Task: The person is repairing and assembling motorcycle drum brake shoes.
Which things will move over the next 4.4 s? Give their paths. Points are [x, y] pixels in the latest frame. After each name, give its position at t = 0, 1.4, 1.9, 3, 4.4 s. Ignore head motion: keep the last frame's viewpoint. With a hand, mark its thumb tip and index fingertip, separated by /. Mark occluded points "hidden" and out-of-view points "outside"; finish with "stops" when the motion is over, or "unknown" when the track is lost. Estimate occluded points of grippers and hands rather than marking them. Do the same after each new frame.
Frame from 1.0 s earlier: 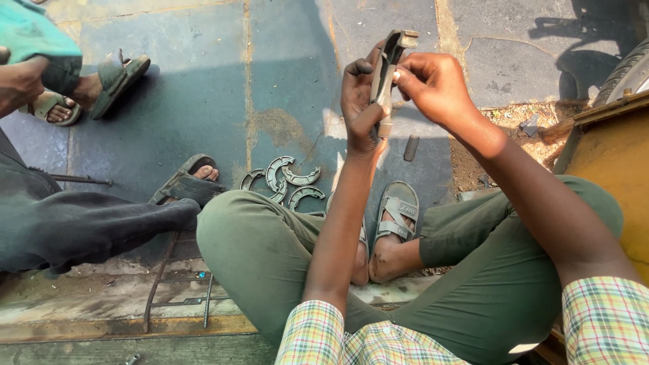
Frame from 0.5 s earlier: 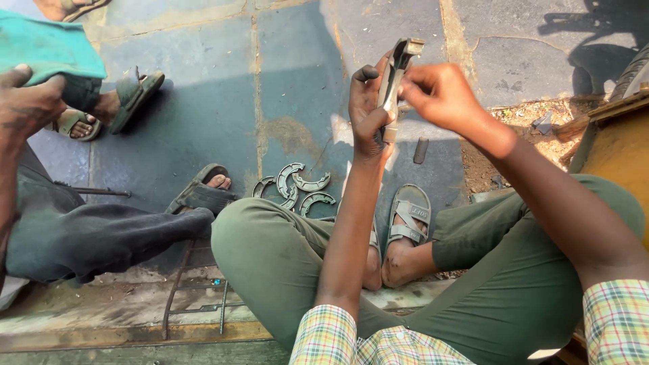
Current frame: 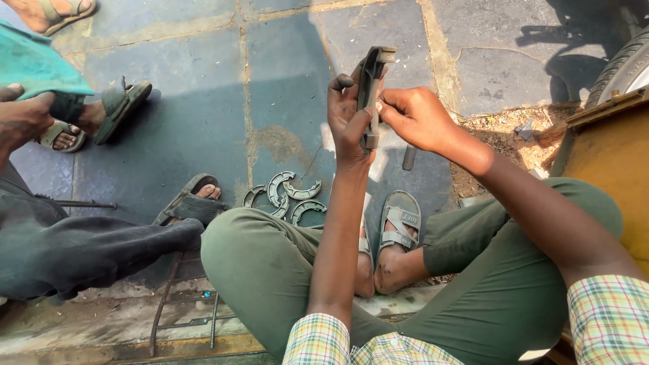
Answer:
curved metal brake shoe: [371, 96] [360, 110] [362, 109] [377, 105] [368, 102]
left hand: [371, 112]/[352, 79] [360, 110]/[345, 100] [364, 110]/[347, 98] [375, 107]/[357, 94] [365, 103]/[352, 91]
right hand: [382, 101]/[393, 108] [372, 127]/[375, 126] [374, 122]/[376, 124] [386, 107]/[385, 103] [385, 93]/[391, 88]

